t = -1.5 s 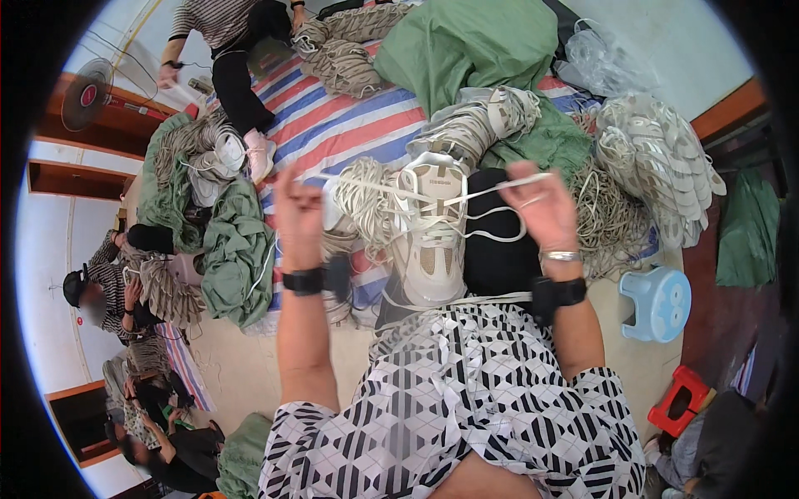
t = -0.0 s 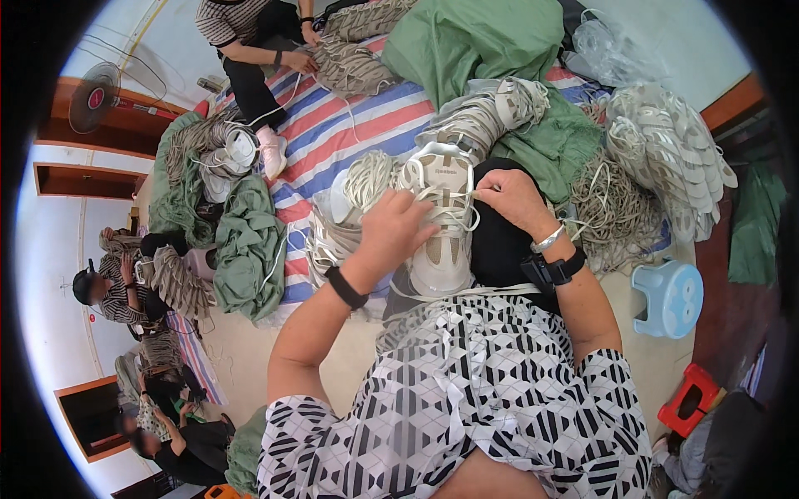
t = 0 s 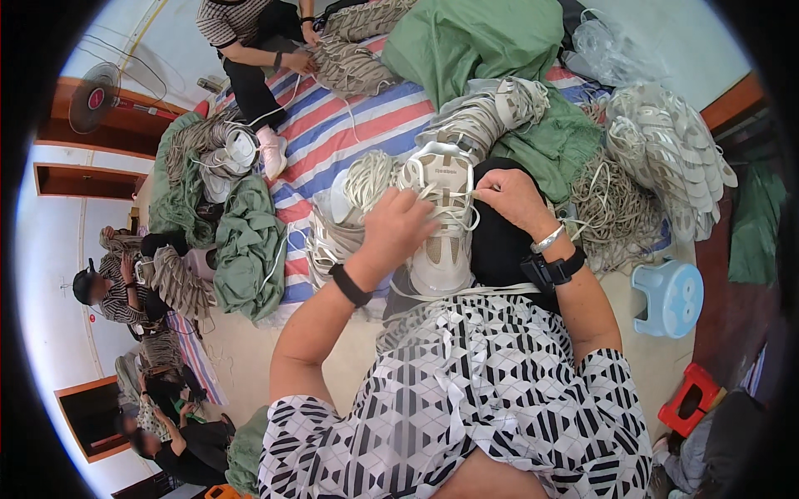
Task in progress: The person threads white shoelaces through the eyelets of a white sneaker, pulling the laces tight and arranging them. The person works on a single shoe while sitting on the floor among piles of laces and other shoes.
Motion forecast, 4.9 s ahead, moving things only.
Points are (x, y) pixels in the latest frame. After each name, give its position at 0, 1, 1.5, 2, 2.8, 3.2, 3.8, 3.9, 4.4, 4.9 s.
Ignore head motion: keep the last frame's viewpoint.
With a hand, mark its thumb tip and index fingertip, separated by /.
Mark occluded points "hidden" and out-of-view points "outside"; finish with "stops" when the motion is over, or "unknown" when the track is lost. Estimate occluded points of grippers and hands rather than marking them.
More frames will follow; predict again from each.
left hand: (431, 220)/(431, 210) (408, 227)/(398, 209) (375, 194)/(377, 187) (306, 173)/(306, 160) (378, 186)/(376, 173) (395, 206)/(402, 214) (397, 199)/(403, 202) (402, 201)/(408, 206) (413, 200)/(415, 208) (424, 196)/(413, 194)
right hand: (478, 194)/(482, 192) (549, 193)/(554, 191) (485, 204)/(490, 205) (494, 186)/(496, 183) (481, 184)/(480, 183) (472, 197)/(480, 200) (475, 198)/(477, 198) (477, 199)/(477, 198) (480, 199)/(479, 196) (474, 192)/(471, 190)

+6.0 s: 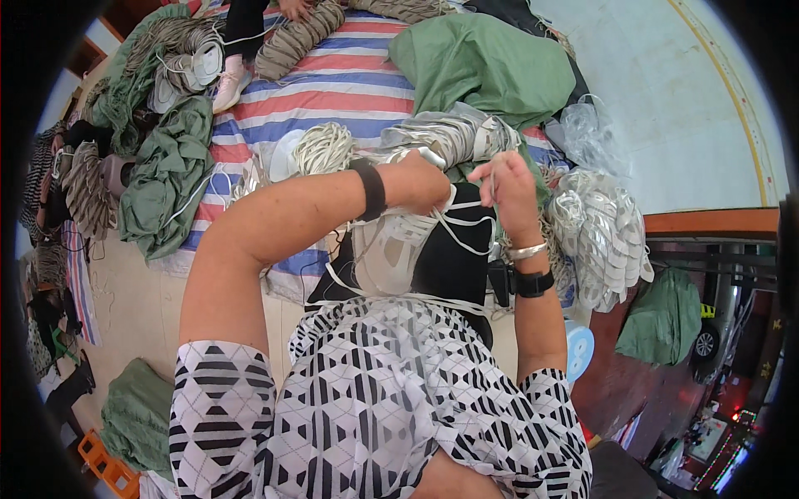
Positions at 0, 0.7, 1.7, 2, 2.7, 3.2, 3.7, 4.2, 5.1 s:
white and beige sneaker upper: (397, 235) (402, 231) (404, 227) (400, 224) (406, 222) stops
white shoelace: (437, 217) (434, 216) (421, 205) (423, 202) (442, 215) (399, 203) (407, 207) (411, 212) (417, 211)
left hand: (421, 211)/(430, 210) (450, 180)/(450, 175) (402, 197)/(400, 190) (402, 198)/(389, 188) (439, 133)/(448, 135) (201, 124)/(210, 119) (355, 164)/(364, 168) (376, 179)/(381, 188) (401, 179)/(408, 167)
right hand: (493, 163)/(485, 169) (730, 224)/(726, 197) (506, 156)/(509, 160) (578, 196)/(580, 203) (706, 274)/(705, 268) (546, 236)/(542, 237) (449, 207)/(451, 209) stops

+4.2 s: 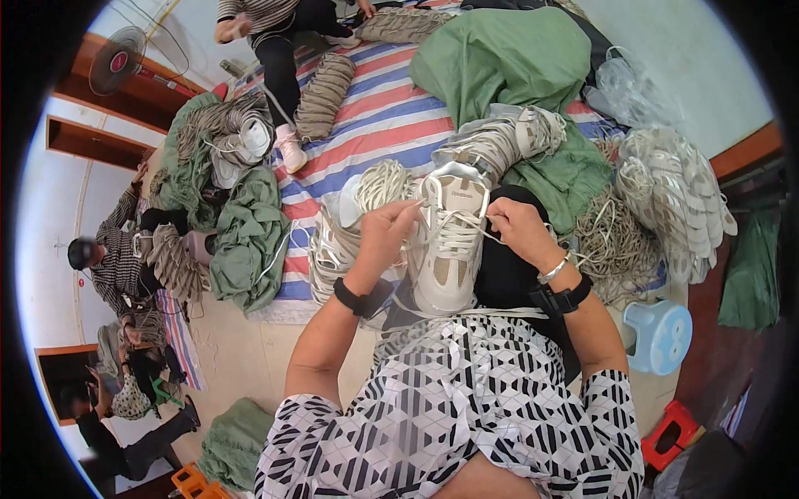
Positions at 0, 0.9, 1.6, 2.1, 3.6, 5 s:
left hand: (413, 208)/(421, 214) (434, 201)/(436, 188) (451, 195)/(446, 191) (491, 155)/(496, 165) (410, 207)/(410, 198) (424, 205)/(425, 213)
right hand: (493, 216)/(492, 216) (494, 214)/(491, 211) (472, 199)/(473, 194) (499, 170)/(485, 176) (495, 212)/(500, 215) (477, 202)/(484, 200)

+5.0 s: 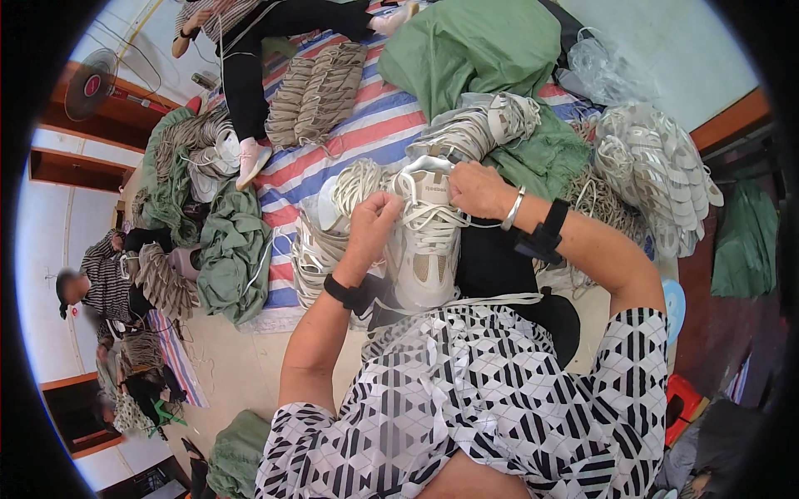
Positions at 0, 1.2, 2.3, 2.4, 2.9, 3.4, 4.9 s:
white and beige sneaker upper: (426, 235) (425, 236) (436, 228) (431, 228) (422, 229) (370, 231) (318, 241)
white shoelace: (433, 220) (427, 216) (433, 205) (429, 203) (422, 208) (336, 222) (284, 253)
left hand: (399, 201)/(400, 210) (404, 193)/(400, 199) (419, 204)/(414, 196) (418, 207)/(414, 200) (388, 171)/(387, 178) (325, 184)/(343, 185) (306, 227)/(334, 204)
right hand: (453, 194)/(460, 191) (423, 196)/(417, 191) (467, 208)/(475, 219) (467, 211)/(474, 221) (451, 215)/(445, 214) outside outside

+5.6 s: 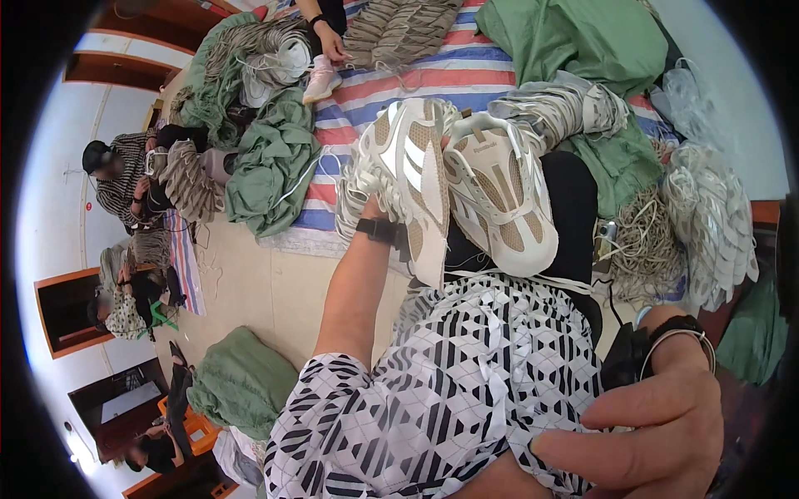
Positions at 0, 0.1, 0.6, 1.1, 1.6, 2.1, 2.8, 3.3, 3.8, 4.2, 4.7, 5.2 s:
white and beige sneaker upper: (406, 185) (410, 186) (411, 192) (404, 179) (450, 171) (371, 175) stops
white shoelace: (372, 185) (374, 187) (374, 189) (366, 189) (421, 162) hidden hidden hidden hidden hidden hidden hidden
white and beige sneaker upper: (499, 195) (499, 195) (499, 195) (507, 188) (630, 171) (509, 185) (520, 201) (516, 189) stops
white shoelace: hidden hidden hidden hidden hidden hidden hidden (545, 279) (566, 233) (543, 222) (551, 232) (522, 204)
left hand: (391, 138)/(426, 127) (386, 142)/(420, 131) (385, 142)/(419, 130) (368, 152)/(403, 135) (387, 131)/(411, 124) (459, 135)/(466, 130) (545, 180)/(537, 133) (562, 266)/(568, 238) (498, 226)/(489, 240) (472, 211)/(469, 223) (524, 234)/(520, 238) (516, 162)/(512, 148)
right hand: outside outside (498, 211)/(480, 124) (527, 144)/(517, 132) (638, 130)/(625, 121) (547, 120)/(553, 114) (560, 157)/(557, 151) (562, 275)/(564, 273) (656, 250)/(656, 271) (662, 237)/(669, 241) (577, 247)/(575, 237) (564, 185)/(559, 192)

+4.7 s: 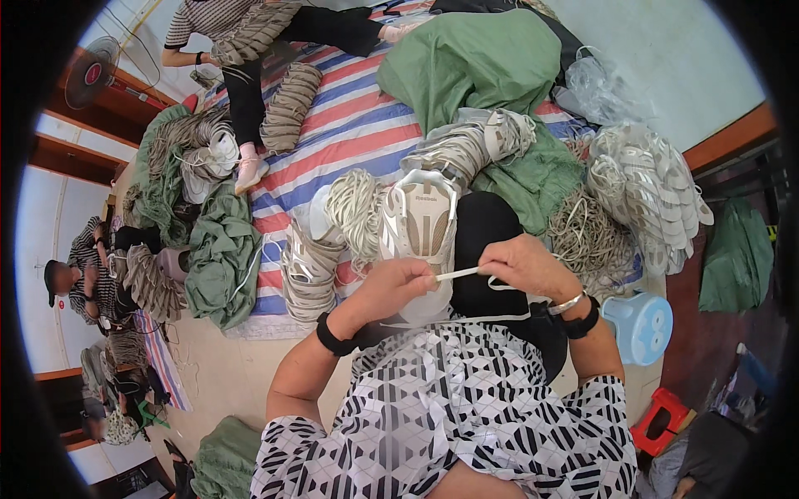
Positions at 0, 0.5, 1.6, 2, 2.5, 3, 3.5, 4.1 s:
white shoelace: (458, 273) (424, 257) (435, 261) (437, 259) (438, 263) stops
left hand: (433, 283)/(432, 287) (409, 221)/(404, 209) (422, 261)/(427, 231) (422, 264)/(425, 239) (429, 272)/(430, 242) unknown
right hand: (487, 279)/(484, 270) (458, 228)/(458, 235) (449, 257)/(451, 257) (451, 254)/(452, 254) (452, 256)/(454, 255) (453, 258)/(455, 258) stops

